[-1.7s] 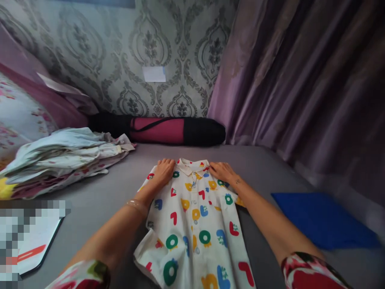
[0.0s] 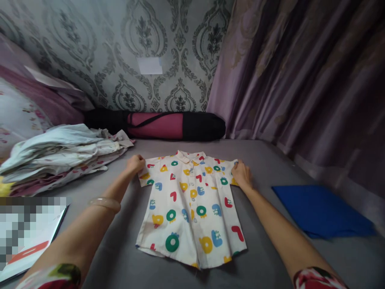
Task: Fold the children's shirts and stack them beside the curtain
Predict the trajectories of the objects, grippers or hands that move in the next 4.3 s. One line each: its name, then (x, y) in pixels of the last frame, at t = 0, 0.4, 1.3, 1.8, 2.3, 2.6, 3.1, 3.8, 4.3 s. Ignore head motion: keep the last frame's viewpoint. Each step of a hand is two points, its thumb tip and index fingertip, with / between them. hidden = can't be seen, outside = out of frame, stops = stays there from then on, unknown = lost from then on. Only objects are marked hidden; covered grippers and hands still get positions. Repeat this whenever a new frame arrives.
white child's shirt with colorful letters: (190, 202) (190, 203) (191, 202) (190, 200) (190, 202) (189, 194) (190, 196) (188, 201) (189, 202)
right hand: (236, 165)/(236, 163) (237, 168)/(238, 168) (203, 153)/(202, 153) (202, 154)/(203, 154) (221, 171)/(220, 164) (226, 170)/(227, 161) (235, 213)/(233, 206) (240, 227)/(233, 219) (242, 224)/(237, 224)

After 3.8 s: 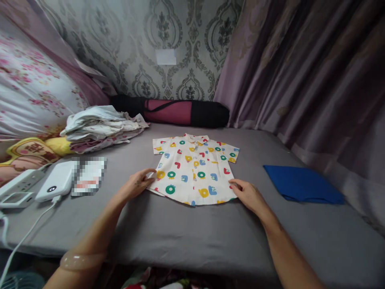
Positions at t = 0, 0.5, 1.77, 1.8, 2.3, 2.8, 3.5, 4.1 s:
left hand: (156, 178)/(157, 174) (157, 173)/(154, 173) (186, 178)/(186, 167) (185, 178)/(184, 167) (173, 187)/(175, 178) (205, 189)/(202, 176) (204, 191)/(204, 176) (195, 181)/(187, 168)
right hand: (231, 186)/(227, 183) (234, 184)/(230, 186) (212, 173)/(212, 163) (212, 175)/(212, 164) (224, 215)/(214, 199) (202, 164)/(205, 156) (205, 144)/(208, 140) (197, 141)/(203, 138)

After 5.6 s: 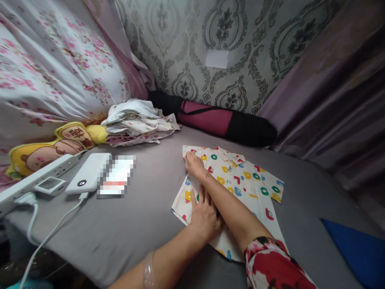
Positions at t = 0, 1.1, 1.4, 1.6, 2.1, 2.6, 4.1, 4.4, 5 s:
white child's shirt with colorful letters: (232, 193) (226, 194) (226, 194) (226, 194) (233, 198) (224, 194) (223, 196) (224, 195) (236, 205)
left hand: (226, 211)/(218, 190) (209, 191)/(201, 178) (209, 192)/(201, 178) (209, 192)/(200, 178) (236, 227)/(234, 207) (226, 218)/(219, 195) (289, 193)/(281, 187) (282, 187)/(281, 187) (276, 167)/(271, 165)
right hand: (186, 158)/(185, 158) (236, 177)/(237, 169) (234, 198)/(234, 184) (233, 222)/(231, 202) (247, 259)/(229, 252) (254, 216)/(255, 201) (288, 236)/(280, 233) (283, 237)/(278, 236) (278, 236)/(275, 233)

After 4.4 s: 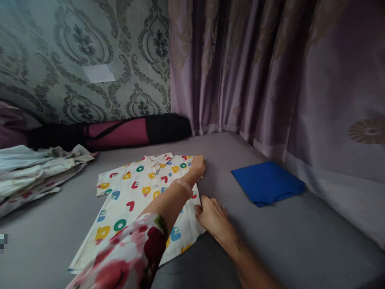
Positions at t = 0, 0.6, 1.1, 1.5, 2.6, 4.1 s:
white child's shirt with colorful letters: (148, 202) (156, 205) (148, 205) (148, 205) (138, 205) (142, 205)
left hand: (203, 162)/(204, 162) (187, 150)/(184, 150) (161, 159)/(161, 160) (158, 164)/(154, 159) (179, 237)/(182, 216) (149, 213)/(150, 204)
right hand: (200, 206)/(200, 207) (193, 209)/(193, 208) (174, 228)/(173, 223) (178, 211)/(178, 200) (166, 171)/(172, 164) (157, 158)/(166, 152)

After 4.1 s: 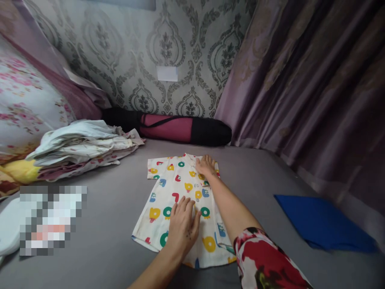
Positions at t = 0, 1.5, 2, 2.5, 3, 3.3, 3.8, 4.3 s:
left hand: (196, 212)/(196, 204) (192, 211)/(194, 204) (192, 211)/(193, 207) (190, 211)/(190, 204) (165, 196)/(161, 189) (155, 198)/(151, 197) (153, 198)/(151, 201) (151, 198)/(152, 201)
right hand: (198, 159)/(205, 156) (205, 175)/(208, 167) (206, 192)/(209, 181) (209, 234)/(213, 213) outside/(220, 262) (222, 275)/(214, 271) (156, 171)/(154, 176) (148, 170)/(149, 164)

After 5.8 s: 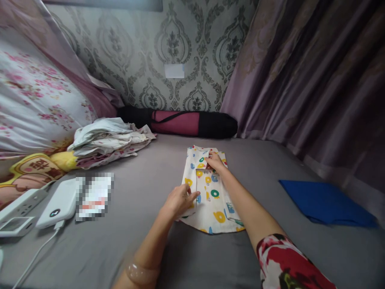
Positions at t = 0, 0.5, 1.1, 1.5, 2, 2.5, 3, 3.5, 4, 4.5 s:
left hand: (198, 193)/(191, 196) (193, 194)/(197, 185) (196, 201)/(196, 186) (187, 178)/(189, 183) (171, 173)/(175, 172) (173, 173)/(176, 174) (172, 172)/(174, 173) (178, 176)/(180, 177) (200, 212)/(192, 211) (192, 209)/(192, 211)
right hand: (203, 160)/(205, 155) (193, 157)/(190, 155) (184, 154)/(187, 149) (190, 148)/(191, 145) (190, 158)/(192, 152) (185, 157)/(187, 151) (180, 181)/(183, 171) (179, 241)/(177, 213) (224, 216)/(221, 212) (229, 213)/(226, 212)

